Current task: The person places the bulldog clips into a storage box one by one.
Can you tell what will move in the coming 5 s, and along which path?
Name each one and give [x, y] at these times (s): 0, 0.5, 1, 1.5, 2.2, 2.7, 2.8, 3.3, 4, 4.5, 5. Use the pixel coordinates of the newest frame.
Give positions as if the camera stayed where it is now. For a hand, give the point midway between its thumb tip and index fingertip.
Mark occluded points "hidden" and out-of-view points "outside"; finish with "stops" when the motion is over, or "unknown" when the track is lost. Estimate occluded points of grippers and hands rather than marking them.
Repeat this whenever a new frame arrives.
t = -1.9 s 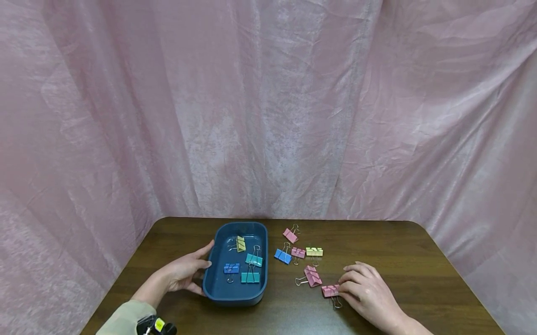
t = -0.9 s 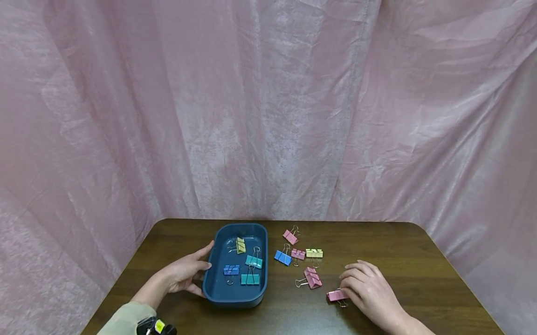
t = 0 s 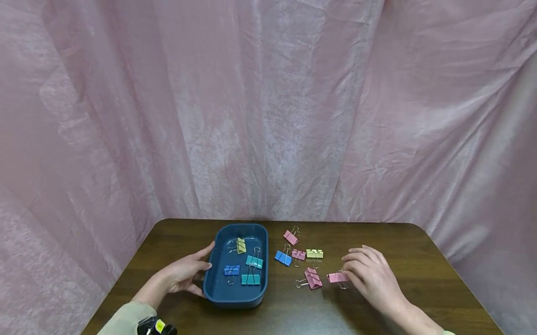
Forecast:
pink binder clip: [337, 277] [335, 271] [334, 266] [330, 259] [324, 251] [316, 245] [314, 245] [300, 241] [285, 244] [277, 246] [268, 250]
right hand: [341, 272] [339, 265] [338, 259] [333, 252] [327, 244] [320, 237] [318, 236] [304, 234] [288, 235] [277, 236] [270, 241]

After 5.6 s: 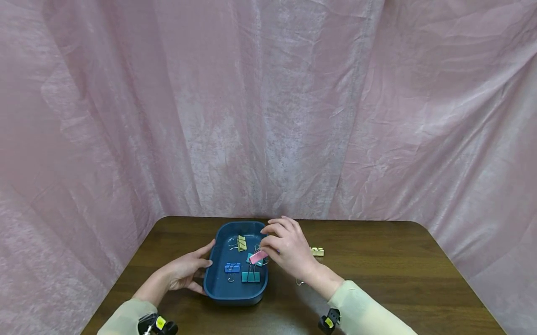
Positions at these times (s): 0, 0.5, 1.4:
pink binder clip: [258, 257] [249, 268] [251, 287]
right hand: [258, 247] [249, 257] [249, 255]

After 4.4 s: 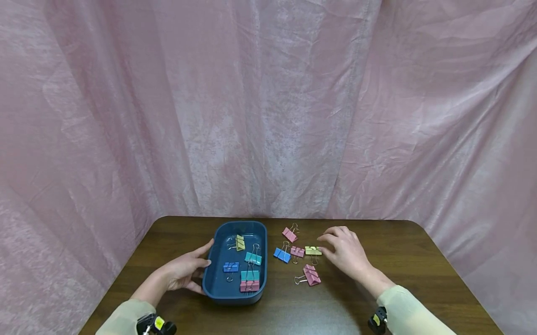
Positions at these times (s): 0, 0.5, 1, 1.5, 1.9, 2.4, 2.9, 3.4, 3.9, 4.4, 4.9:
yellow binder clip: [313, 250] [313, 250] [313, 250] [313, 250] [312, 250] [313, 250] [317, 253] [321, 250] [322, 247] [324, 245] [327, 243]
right hand: [317, 243] [316, 246] [316, 247] [316, 248] [315, 249] [316, 249] [318, 245] [321, 242] [323, 240] [326, 237] [329, 236]

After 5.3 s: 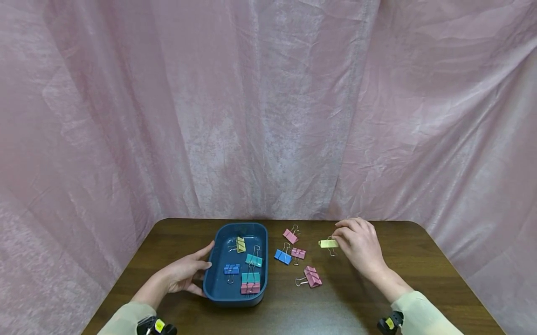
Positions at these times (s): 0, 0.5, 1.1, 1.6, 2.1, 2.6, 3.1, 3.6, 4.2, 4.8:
yellow binder clip: [329, 243] [329, 241] [329, 238] [326, 236] [322, 233] [312, 228] [297, 225] [285, 226] [273, 226] [264, 227]
right hand: [331, 236] [330, 234] [331, 231] [329, 229] [325, 226] [314, 220] [299, 218] [288, 218] [275, 218] [265, 218]

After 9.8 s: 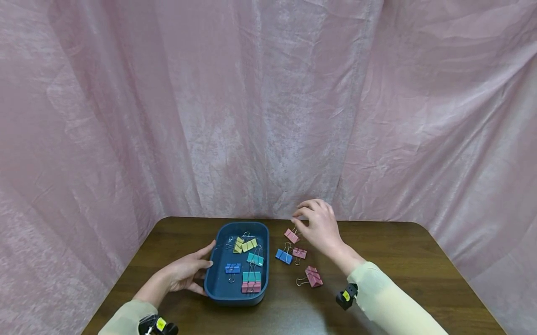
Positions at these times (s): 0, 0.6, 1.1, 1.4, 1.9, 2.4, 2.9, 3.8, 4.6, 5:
right hand: [291, 218] [299, 223] [305, 228] [306, 232] [310, 237] [312, 243] [311, 249] [308, 265] [308, 272] [307, 271]

